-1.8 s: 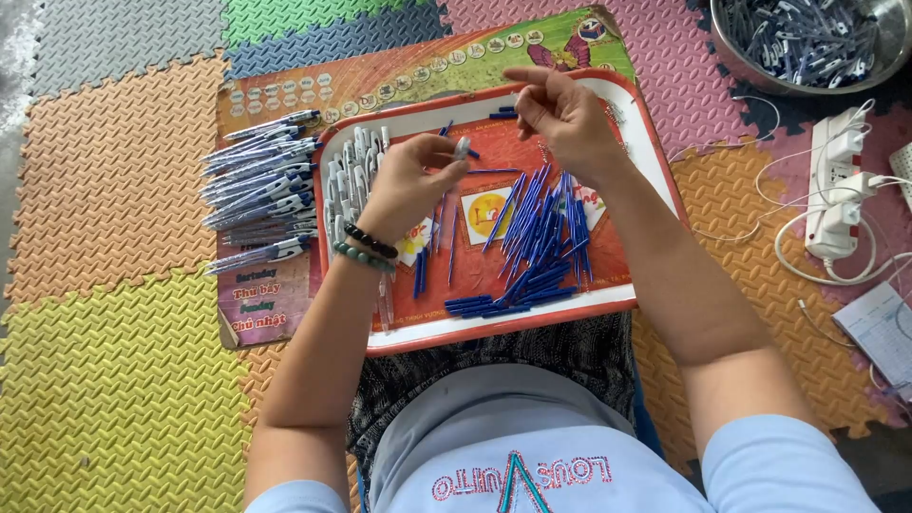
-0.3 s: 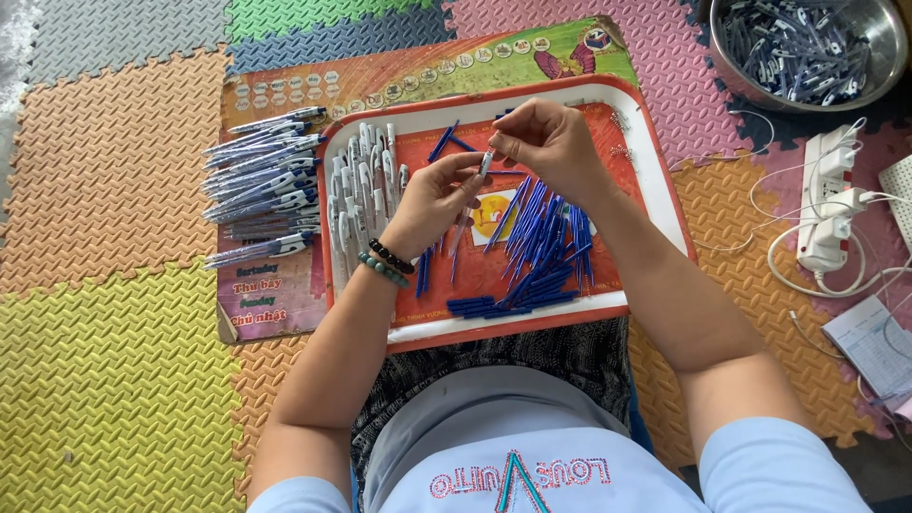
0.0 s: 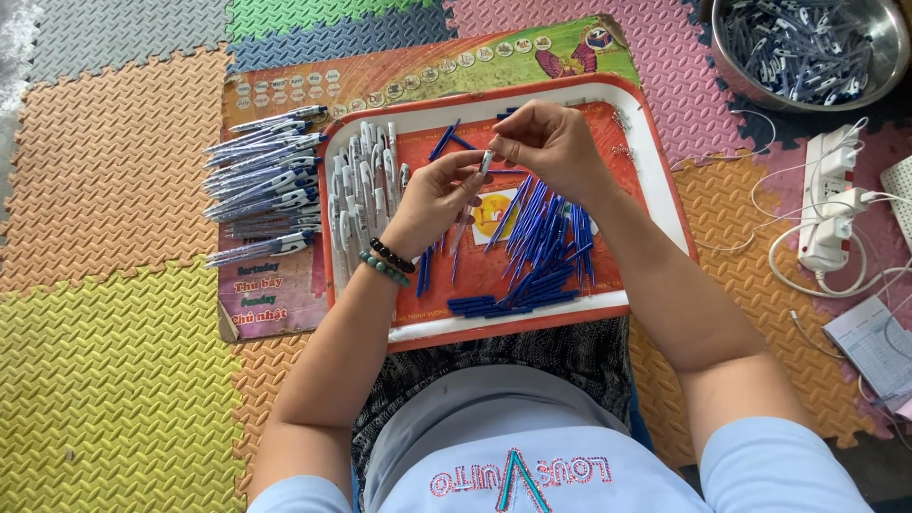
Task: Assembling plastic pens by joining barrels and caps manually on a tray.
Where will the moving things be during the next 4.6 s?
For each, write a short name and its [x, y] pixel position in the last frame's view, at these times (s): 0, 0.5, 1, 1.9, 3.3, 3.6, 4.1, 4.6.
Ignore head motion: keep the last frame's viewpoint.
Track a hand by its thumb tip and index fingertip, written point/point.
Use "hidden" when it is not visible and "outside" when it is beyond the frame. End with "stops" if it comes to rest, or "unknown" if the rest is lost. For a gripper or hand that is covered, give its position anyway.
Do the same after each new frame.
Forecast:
clear pen barrel with white clip: [480, 177] [462, 169] [471, 169] [480, 172] [464, 164] [471, 164] [480, 173] [483, 177]
thin blue ink refill: [506, 172] [487, 173] [512, 140] [477, 194] hidden hidden hidden hidden
short blue pen cap: [463, 143] [463, 143] [463, 143] [463, 143] [477, 152] [502, 123] [515, 115] [509, 121]
left hand: [481, 175]/[484, 153] [459, 154]/[466, 135] [475, 175]/[478, 153] [480, 172]/[484, 150] [464, 155]/[465, 133] [470, 165]/[475, 142] [481, 176]/[494, 154] [484, 179]/[494, 155]
right hand: [494, 142]/[495, 127] [488, 157]/[489, 154] [506, 122]/[507, 114] [490, 135]/[483, 130] [481, 156]/[481, 147] [508, 116]/[501, 113] [519, 107]/[508, 84] [506, 122]/[510, 90]

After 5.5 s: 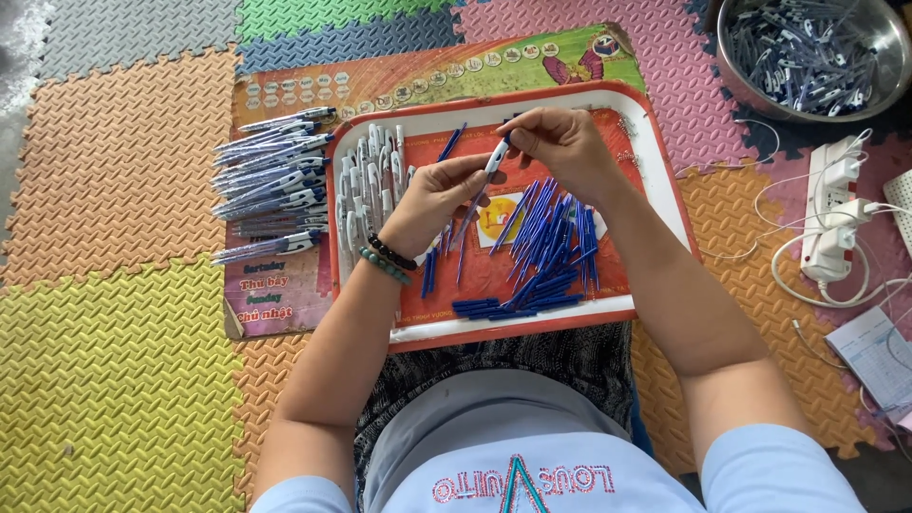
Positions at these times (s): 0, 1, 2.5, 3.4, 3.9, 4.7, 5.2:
clear pen barrel with white clip: hidden hidden hidden [432, 149] [458, 144] stops
left hand: [483, 176]/[492, 155] [484, 181]/[494, 163] [414, 158]/[417, 153] [419, 191]/[399, 183] [440, 192]/[412, 198] [491, 174]/[488, 162] [497, 187]/[503, 162]
right hand: [512, 134]/[501, 129] [507, 140]/[505, 150] [567, 132]/[567, 128] [547, 149]/[544, 138] [550, 128]/[553, 118] [499, 134]/[499, 123] [505, 134]/[510, 127]

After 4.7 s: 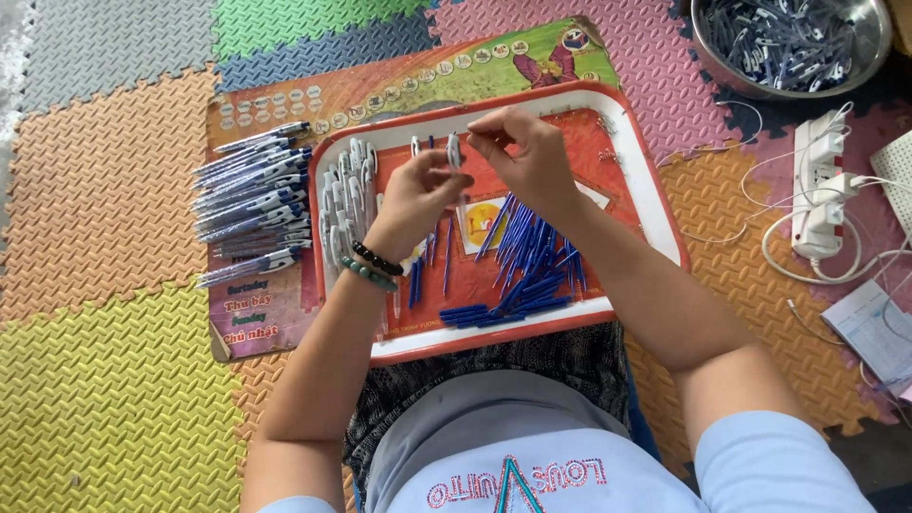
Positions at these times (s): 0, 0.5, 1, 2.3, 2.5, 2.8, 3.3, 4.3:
clear pen barrel with white clip: [457, 178] [469, 187] [458, 178] [431, 155] [427, 154] [423, 154] [429, 156] [432, 159]
pile of thin blue ink refills: [534, 238] [534, 238] [534, 238] [533, 216] [538, 201] [509, 183] [478, 176] [475, 168]
pile of short blue pen caps: [506, 306] [506, 306] [506, 306] [472, 298] [476, 244] [502, 206] [485, 187] [530, 171]
left hand: [467, 179]/[464, 168] [475, 192]/[480, 166] [463, 181]/[464, 154] [436, 155]/[434, 129] stops
right hand: [470, 140]/[470, 129] [477, 140]/[481, 132] [486, 147]/[485, 143] [491, 315]/[458, 320] [476, 235]/[461, 230] [546, 289]/[505, 253] [484, 197]/[461, 160] [493, 179]/[496, 171]

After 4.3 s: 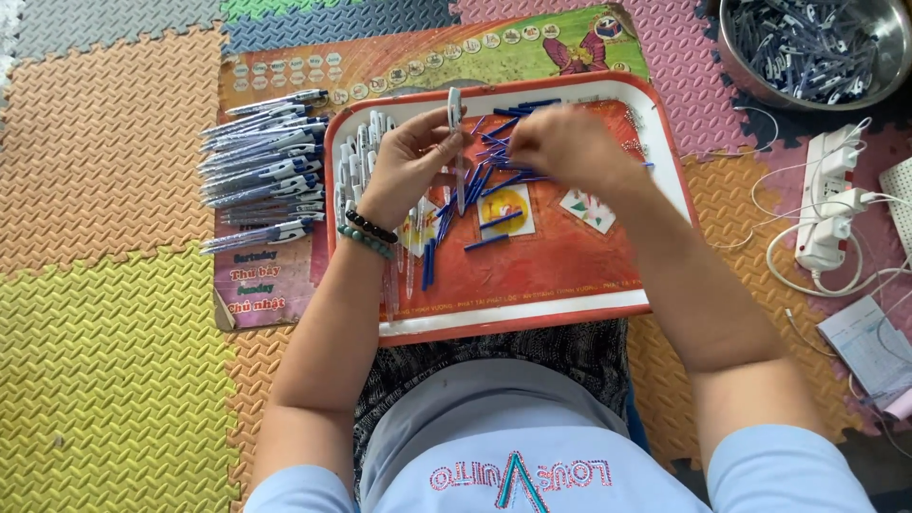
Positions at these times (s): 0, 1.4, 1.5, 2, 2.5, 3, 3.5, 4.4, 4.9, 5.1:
clear pen barrel with white clip: [457, 138] [466, 150] [474, 156] [488, 175] [490, 180] [490, 181] [488, 175] [470, 153] [490, 176] [490, 175]
thin blue ink refill: hidden [517, 119] [532, 93] [548, 94] [546, 102] [545, 104] [523, 117] hidden hidden hidden
short blue pen cap: hidden hidden hidden hidden hidden hidden hidden [517, 134] [522, 109] [518, 112]
left hand: [462, 136]/[461, 109] [476, 154]/[476, 130] [481, 161]/[486, 133] [497, 183]/[506, 161] [497, 187]/[507, 166] [498, 187]/[509, 172] [496, 183]/[509, 162] [474, 154]/[481, 134] [497, 181]/[506, 162] [498, 181]/[503, 163]
right hand: [514, 164]/[518, 157] [525, 102]/[523, 102] [563, 64]/[549, 73] [570, 59]/[562, 50] [565, 63]/[564, 43] [565, 65]/[560, 44] [534, 93]/[550, 72] [515, 129]/[517, 79] [523, 103]/[530, 81] [518, 112]/[519, 87]

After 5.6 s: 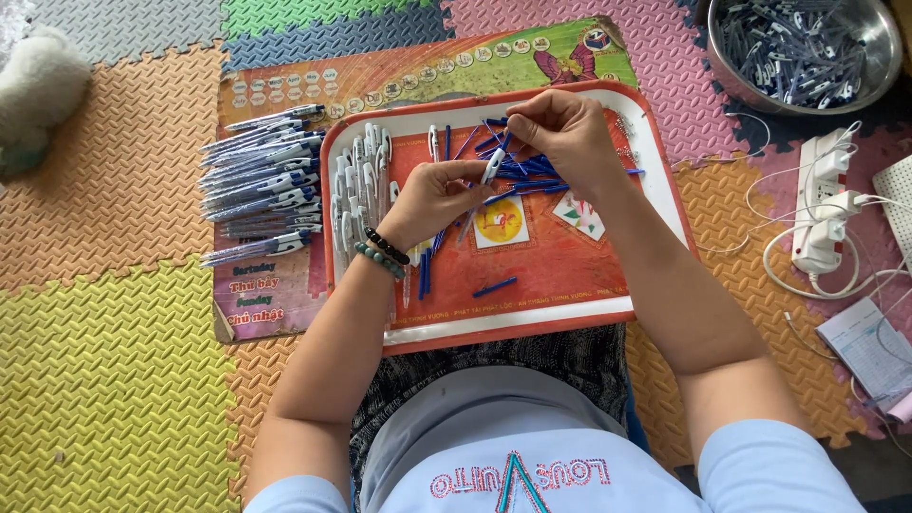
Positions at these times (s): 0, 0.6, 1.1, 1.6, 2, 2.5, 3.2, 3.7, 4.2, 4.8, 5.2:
clear pen barrel with white clip: [484, 182] [476, 172] [476, 171] [439, 145] [273, 146] hidden hidden hidden hidden hidden hidden
clear pen barrel with white clip: [435, 147] [435, 147] [435, 147] [435, 147] [435, 147] [435, 147] [439, 157] [495, 168] [492, 170] [466, 157] [463, 157]
thin blue ink refill: hidden hidden hidden hidden hidden hidden hidden hidden hidden [504, 174] [527, 129]
left hand: [494, 191]/[500, 175] [485, 181]/[489, 148] [476, 180]/[481, 148] [443, 152]/[445, 122] [273, 164]/[279, 147] [270, 161]/[280, 142] [435, 176]/[425, 159] [495, 187]/[495, 158] [493, 189]/[492, 160] [476, 172]/[467, 138] [467, 172]/[466, 145]
right hand: [509, 123]/[509, 116] [506, 130]/[499, 127] [501, 132]/[500, 137] [505, 130]/[498, 117] [507, 139]/[506, 128] [500, 184]/[502, 182] [504, 140]/[498, 132] [518, 111]/[525, 101] [507, 127]/[511, 119] [518, 172]/[522, 165] [558, 84]/[555, 88]

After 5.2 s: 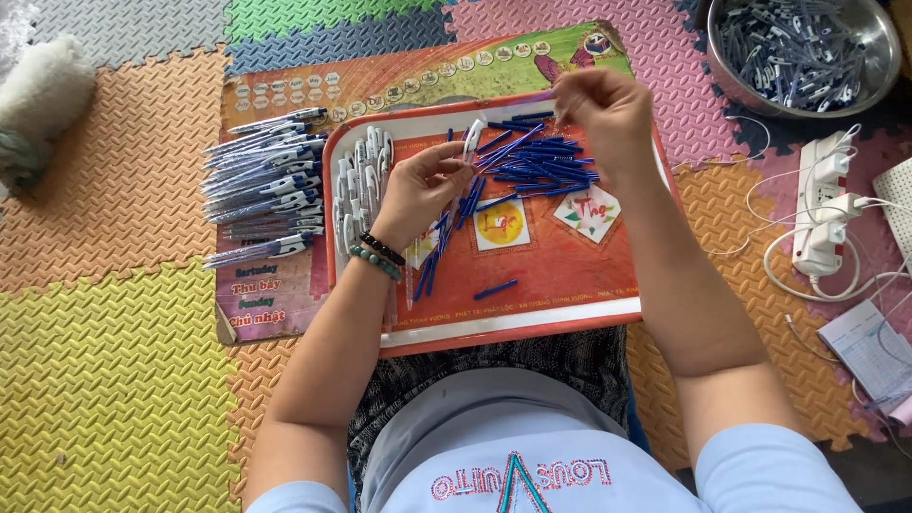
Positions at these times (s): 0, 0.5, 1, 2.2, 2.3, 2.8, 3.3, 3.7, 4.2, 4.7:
clear pen barrel with white clip: [467, 157] [481, 176] [485, 187] [466, 166] [465, 167] [473, 170] [480, 179] stops
thin blue ink refill: [529, 131] [543, 108] [532, 122] hidden hidden hidden hidden hidden hidden hidden
short blue pen cap: [496, 202] [496, 202] [496, 202] [488, 205] [489, 205] [491, 168] [526, 117] [523, 125] stops
left hand: [469, 174]/[468, 147] [483, 191]/[486, 164] [493, 202]/[494, 181] [474, 175]/[469, 147] [473, 175]/[469, 148] [482, 184]/[479, 156] [488, 194]/[491, 169] stops
right hand: [560, 86]/[557, 90] [586, 66]/[582, 66] [553, 85]/[560, 70] [492, 208]/[491, 198] [491, 207]/[492, 201] [492, 168]/[493, 155] [536, 102]/[536, 86] [523, 113]/[522, 101] [516, 123]/[513, 107] [518, 125]/[510, 110]

